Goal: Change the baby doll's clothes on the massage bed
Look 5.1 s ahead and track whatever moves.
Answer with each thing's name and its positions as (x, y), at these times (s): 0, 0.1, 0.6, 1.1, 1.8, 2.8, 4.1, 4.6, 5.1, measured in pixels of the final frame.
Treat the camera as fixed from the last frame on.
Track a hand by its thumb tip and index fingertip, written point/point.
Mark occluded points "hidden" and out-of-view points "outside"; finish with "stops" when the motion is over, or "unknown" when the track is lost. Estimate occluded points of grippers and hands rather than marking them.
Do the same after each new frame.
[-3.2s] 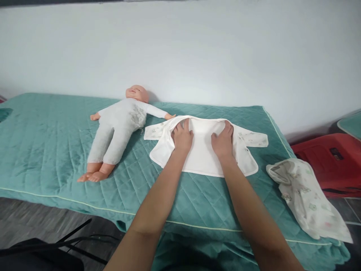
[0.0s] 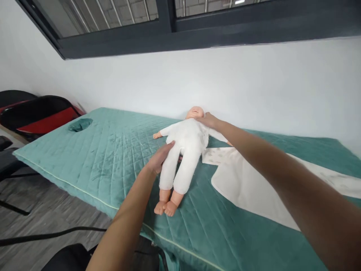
baby doll with white cloth body: (187, 140) (195, 142) (296, 174) (299, 177) (289, 175) (300, 177) (293, 178) (293, 176) (287, 177)
white printed baby shirt: (257, 181) (257, 181) (257, 181) (257, 181) (246, 181) (254, 183) (250, 178) (257, 179) (269, 174)
left hand: (176, 142)/(180, 146) (183, 146)/(186, 149) (299, 186)/(279, 174) (266, 172)/(262, 173) (238, 156)/(237, 159) (237, 154)/(236, 157) (239, 160)/(235, 158) (267, 150)/(265, 150) (287, 156)/(281, 154)

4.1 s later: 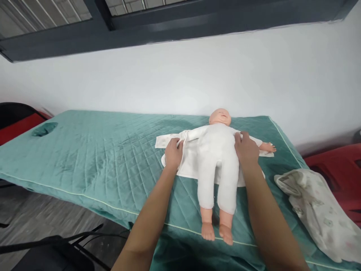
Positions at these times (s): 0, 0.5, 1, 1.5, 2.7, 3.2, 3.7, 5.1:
baby doll with white cloth body: (218, 150) (215, 148) (208, 149) (206, 152) (204, 155) (204, 155) (206, 153) (204, 155)
white printed baby shirt: (193, 156) (192, 154) (199, 149) (200, 150) (199, 151) (202, 149) (217, 153) hidden
left hand: (181, 142)/(180, 141) (196, 130)/(197, 131) (207, 133)/(207, 132) (191, 168)/(194, 161) (185, 176)/(187, 175) (185, 174)/(187, 168) (211, 137)/(210, 130) (230, 136)/(233, 133)
right hand: (237, 134)/(240, 135) (232, 132)/(234, 130) (222, 139)/(220, 131) (219, 141)/(220, 131) (197, 128)/(198, 124) (235, 135)/(233, 131) (252, 137)/(254, 135) unknown

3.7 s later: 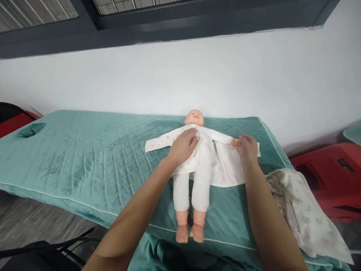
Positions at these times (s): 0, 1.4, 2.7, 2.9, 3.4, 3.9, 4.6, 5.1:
baby doll with white cloth body: (194, 154) (193, 157) (189, 157) stops
white printed baby shirt: (206, 154) hidden (196, 152) (193, 156) (192, 151) (187, 149) (191, 150) (190, 152)
left hand: (198, 138)/(199, 132) (219, 137)/(222, 134) (205, 136)/(204, 134) (206, 128)/(206, 129) (195, 125)/(198, 123) (172, 147)/(175, 144) (173, 177)/(173, 163) (167, 177)/(168, 174)

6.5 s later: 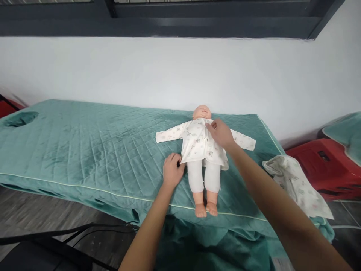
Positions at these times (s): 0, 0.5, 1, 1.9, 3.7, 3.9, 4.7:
white printed baby shirt: (204, 142) (204, 142) (203, 141) (204, 142) (207, 137) (207, 137) (206, 128)
left hand: (181, 162)/(181, 164) (182, 162)/(181, 164) (182, 161)/(180, 163) (176, 145)/(181, 143) (159, 125)/(161, 123) (158, 126)/(160, 124) (209, 146)/(214, 128)
right hand: (207, 124)/(210, 127) (203, 121)/(208, 125) (204, 117)/(208, 121) (227, 144)/(227, 143) unknown

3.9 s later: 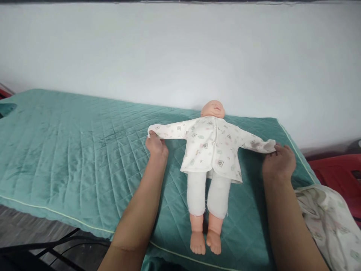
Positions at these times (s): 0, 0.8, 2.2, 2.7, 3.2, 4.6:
white printed baby pants: (328, 224) (328, 224) (328, 224) (323, 217) (283, 206) (164, 218)
left hand: (151, 130)/(153, 128) (216, 170)/(226, 146) (184, 242)/(183, 241) unknown

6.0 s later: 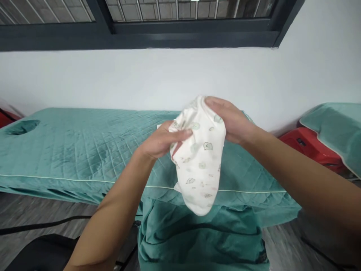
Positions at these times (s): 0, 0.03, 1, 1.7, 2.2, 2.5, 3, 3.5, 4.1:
white printed baby pants: (199, 154) (198, 155) (195, 150) (193, 149) (192, 151) (200, 151) (199, 155) (199, 168) (199, 180)
left hand: (187, 132)/(189, 135) (186, 127)/(187, 133) (194, 121)/(198, 119) (195, 126)/(201, 126) (198, 131)/(200, 129) (198, 142)/(202, 141) (195, 133)/(204, 130) (203, 157)/(203, 157) (200, 169)/(200, 169)
right hand: (202, 102)/(198, 116) (200, 111)/(197, 121) (197, 147)/(197, 143) (200, 142)/(195, 137) (197, 145)/(193, 143) (206, 124)/(199, 123) (209, 140)/(199, 137) (209, 160)/(207, 160) (207, 174)/(205, 172)

